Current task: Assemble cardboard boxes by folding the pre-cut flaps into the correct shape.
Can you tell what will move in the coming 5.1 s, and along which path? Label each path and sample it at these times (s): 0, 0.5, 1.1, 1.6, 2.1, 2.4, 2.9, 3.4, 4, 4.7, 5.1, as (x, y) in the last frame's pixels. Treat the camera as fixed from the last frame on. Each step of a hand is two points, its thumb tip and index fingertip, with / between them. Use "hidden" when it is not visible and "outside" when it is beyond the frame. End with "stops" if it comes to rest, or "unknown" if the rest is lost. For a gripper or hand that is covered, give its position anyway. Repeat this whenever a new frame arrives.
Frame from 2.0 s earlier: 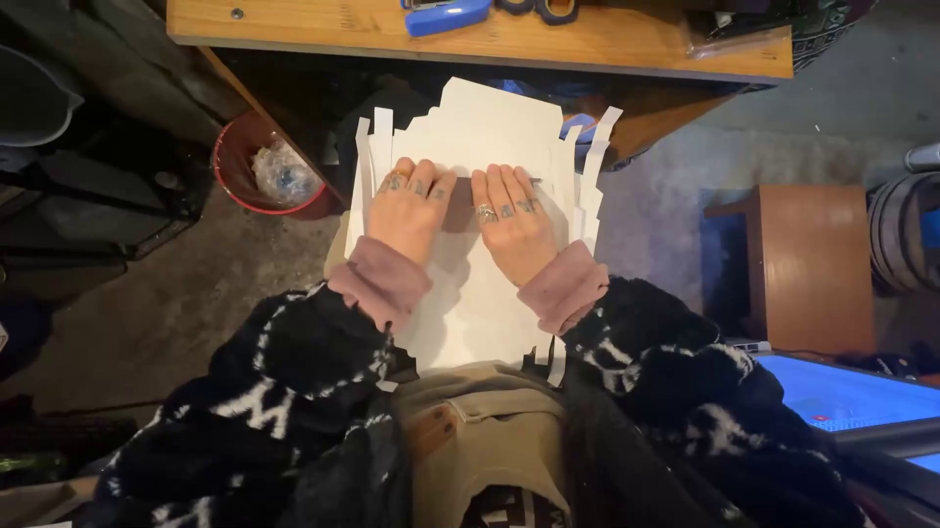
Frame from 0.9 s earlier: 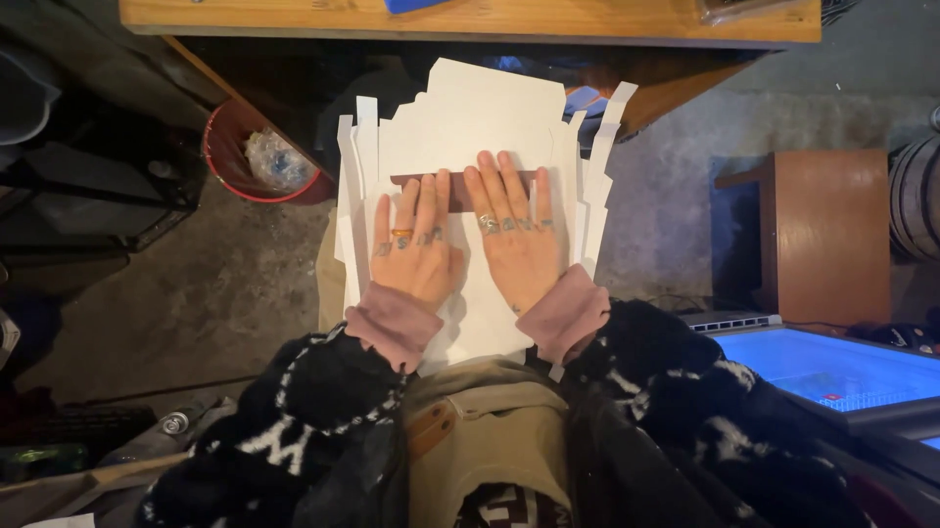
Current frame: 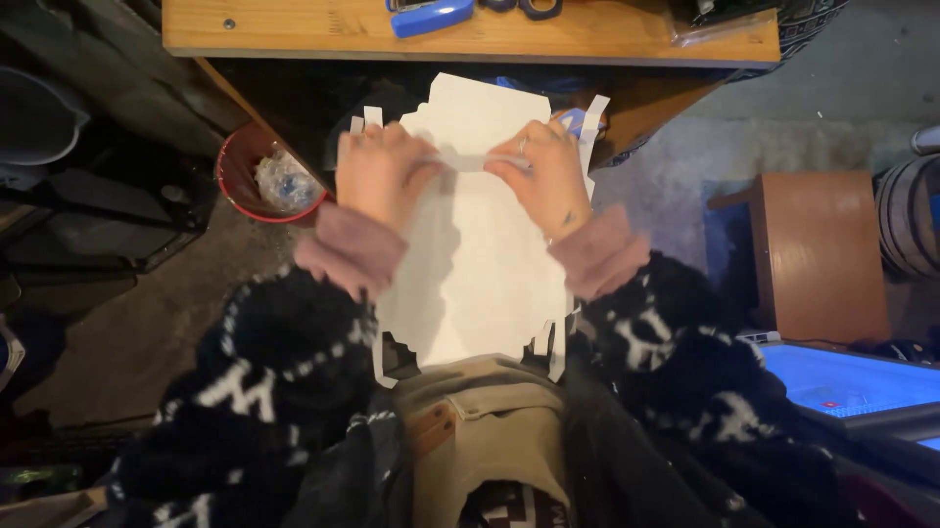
white and brown cardboard box blank: (470, 261) (470, 250) (468, 256) (465, 258) (469, 260) (466, 262) (466, 256) (468, 253) (464, 261) (464, 259) (492, 193)
left hand: (440, 170)/(431, 157) (439, 154)/(439, 147) (450, 172)/(450, 169) (437, 219)/(447, 169) (425, 216)/(419, 156) (446, 196)/(457, 184) (457, 184)/(455, 181) (452, 170)/(431, 138) (441, 178)/(394, 123) (479, 198)/(469, 132) (392, 94)/(353, 73)
right hand: (485, 168)/(490, 158) (478, 154)/(487, 147) (473, 168)/(475, 173) (492, 200)/(475, 163) (507, 204)/(514, 146) (471, 188)/(476, 182) (478, 180)/(471, 180) (468, 168)/(494, 138) (499, 169)/(548, 56) (538, 146)/(646, 53) (857, 171)/(934, 117)

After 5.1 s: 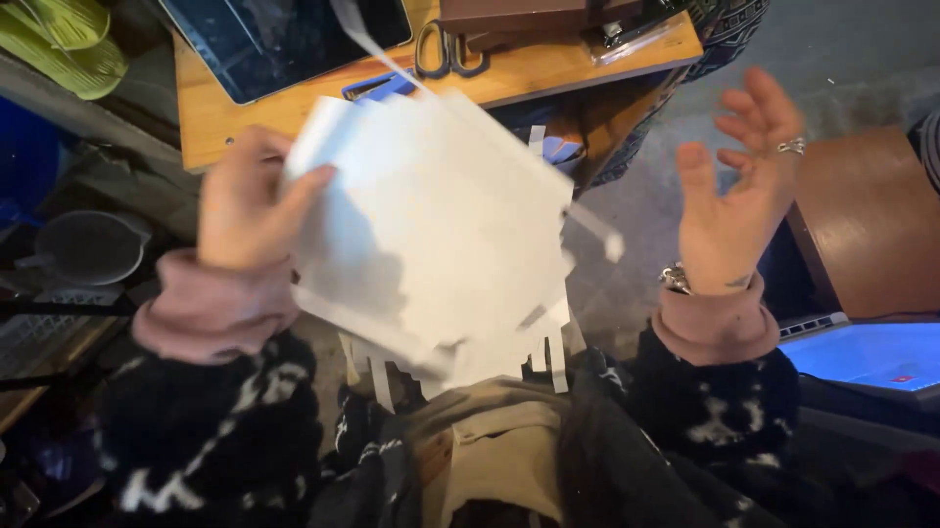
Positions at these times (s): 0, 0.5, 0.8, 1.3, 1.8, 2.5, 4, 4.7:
white and brown cardboard box blank: (433, 227) (403, 155) (394, 192) (426, 258) (452, 267) (448, 296) (450, 273) (453, 284)
left hand: (328, 168)/(298, 160) (302, 251)/(239, 249) (270, 203)/(37, 166) (393, 204)/(366, 87) (387, 207)/(396, 188) (445, 289)/(421, 225) (400, 212)/(399, 190) (405, 199)/(406, 204)
right hand: (691, 142)/(753, 82) (516, 161)/(530, 148) (479, 118)/(496, 110) (450, 173)/(471, 125) (461, 193)/(458, 167) (460, 237)/(436, 212) (445, 199)/(447, 184) (438, 192)/(452, 197)

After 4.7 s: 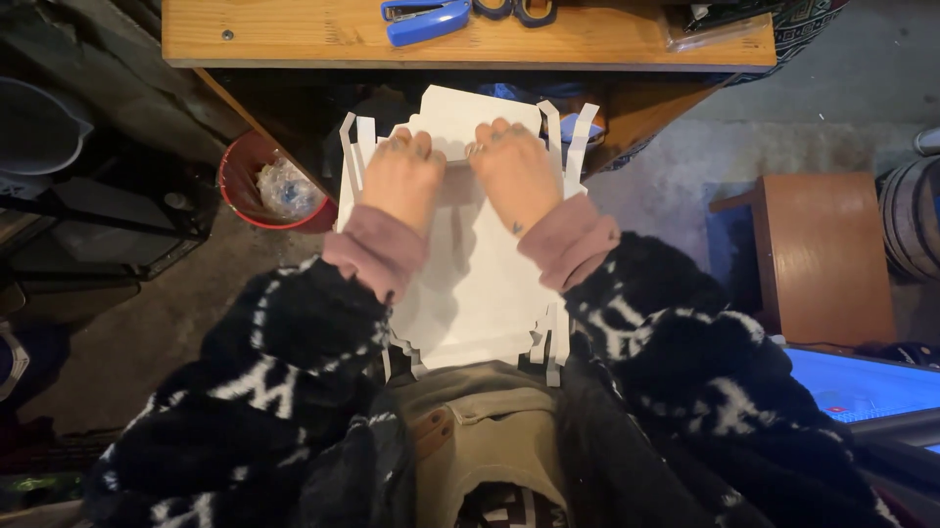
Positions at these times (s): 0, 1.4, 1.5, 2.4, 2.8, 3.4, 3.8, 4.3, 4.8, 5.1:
left hand: (432, 155)/(432, 160) (427, 149)/(430, 145) (428, 151)/(429, 144) (433, 180)/(439, 160) (437, 220)/(434, 158) (432, 189)/(435, 168) (449, 172)/(444, 178) (444, 166)/(420, 137) (444, 162)/(355, 54) (420, 168)/(377, 66)
right hand: (472, 155)/(488, 165) (472, 143)/(478, 137) (471, 144)/(476, 134) (467, 174)/(461, 154) (490, 187)/(465, 146) (475, 180)/(476, 166) (464, 174)/(469, 174) (454, 163)/(488, 124) (473, 153)/(539, 48) (508, 151)/(579, 42)

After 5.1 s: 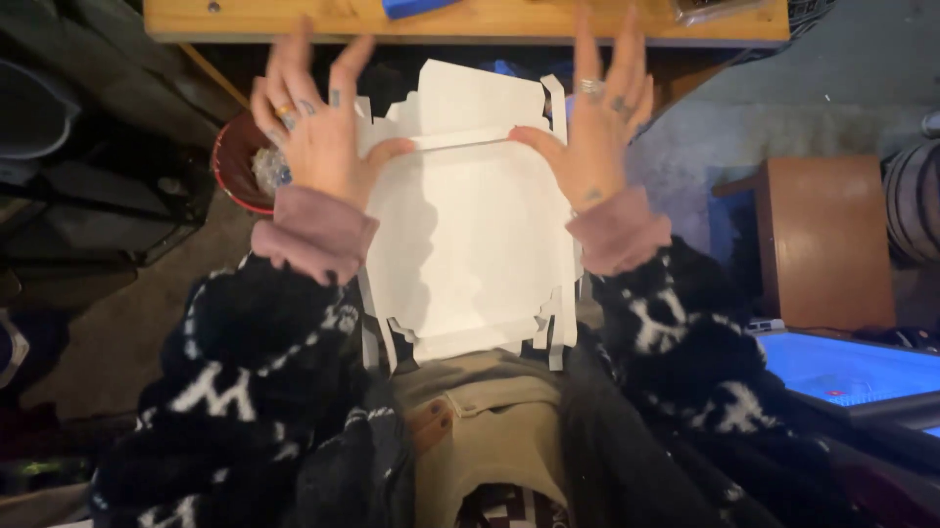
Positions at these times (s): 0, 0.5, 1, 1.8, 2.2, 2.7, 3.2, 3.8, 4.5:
white and brown cardboard box blank: (470, 245) (479, 217) (482, 219) (480, 223) (466, 228) (453, 228) stops
left hand: (418, 150)/(370, 40) (453, 108)/(429, 47) (470, 107)/(464, 96) (479, 100)/(457, 95) (338, 238)/(322, 221) (376, 249)/(362, 250) (386, 235)/(385, 244) (373, 238)/(348, 216) (396, 245)/(376, 244)
right hand: (509, 131)/(585, 14) (556, 217)/(596, 174) (499, 319)/(483, 328) (484, 342)/(485, 335) (584, 238)/(591, 222) (545, 245)/(553, 234) (523, 238)/(530, 233) (536, 236)/(558, 205) (527, 240)/(543, 226)

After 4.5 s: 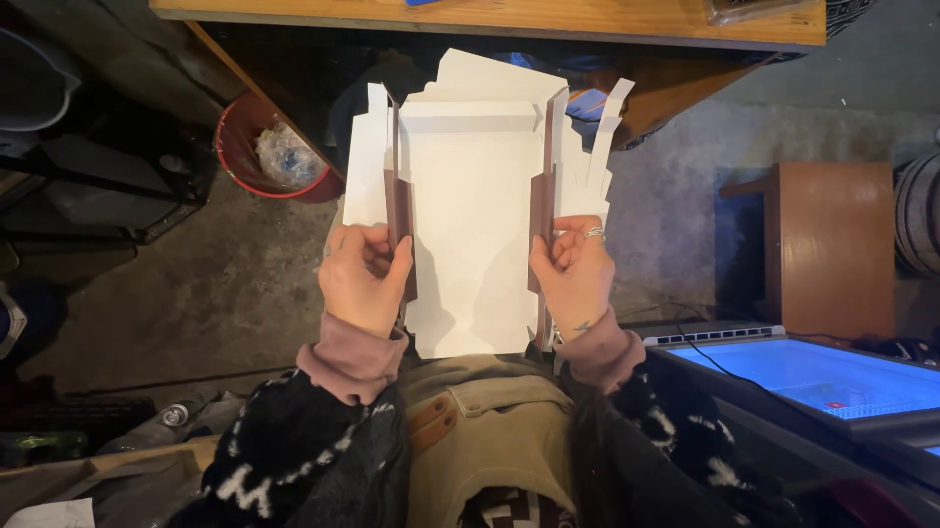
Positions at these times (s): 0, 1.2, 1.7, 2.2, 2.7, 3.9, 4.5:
white and brown cardboard box blank: (470, 229) (465, 187) (466, 184) (463, 183) (462, 182) (470, 181) (466, 191)
left hand: (405, 242)/(385, 240) (385, 169)/(378, 116) (392, 151)/(386, 109) (386, 150)/(386, 107) (384, 153)/(385, 88) (394, 162)/(423, 96) (412, 156)/(451, 120)
right hand: (541, 243)/(558, 228) (549, 168)/(551, 113) (541, 154)/(546, 114) (547, 137)/(542, 113) (512, 130)/(468, 119) (544, 154)/(588, 85) (521, 153)/(498, 108)

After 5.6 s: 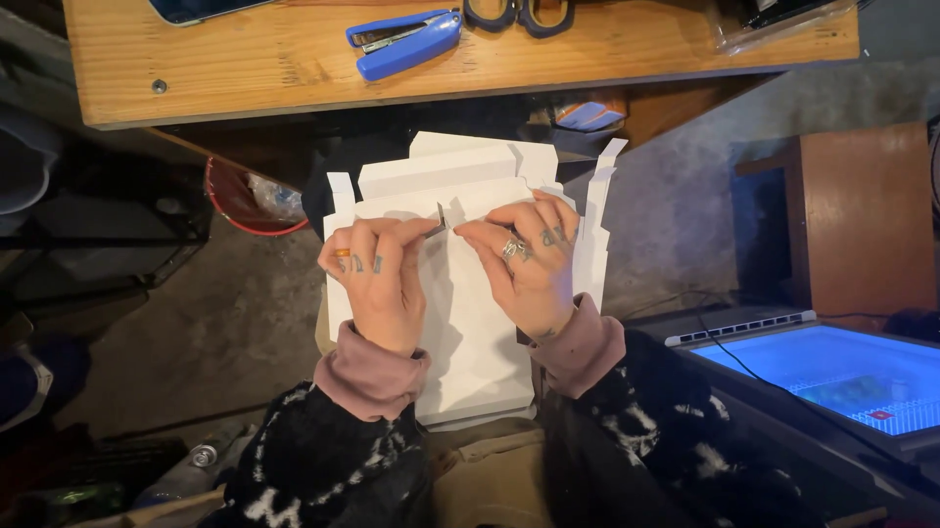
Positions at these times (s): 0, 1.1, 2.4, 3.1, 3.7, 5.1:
left hand: (415, 232)/(434, 225) (428, 230)/(446, 232) (427, 234)/(453, 212) (424, 237)/(462, 226) (434, 236)/(455, 229) (434, 233)/(445, 227)
right hand: (470, 228)/(459, 225) (470, 228)/(471, 230) (472, 227)/(470, 232) (476, 228)/(474, 238) (476, 227)/(476, 247) (478, 226)/(484, 220)

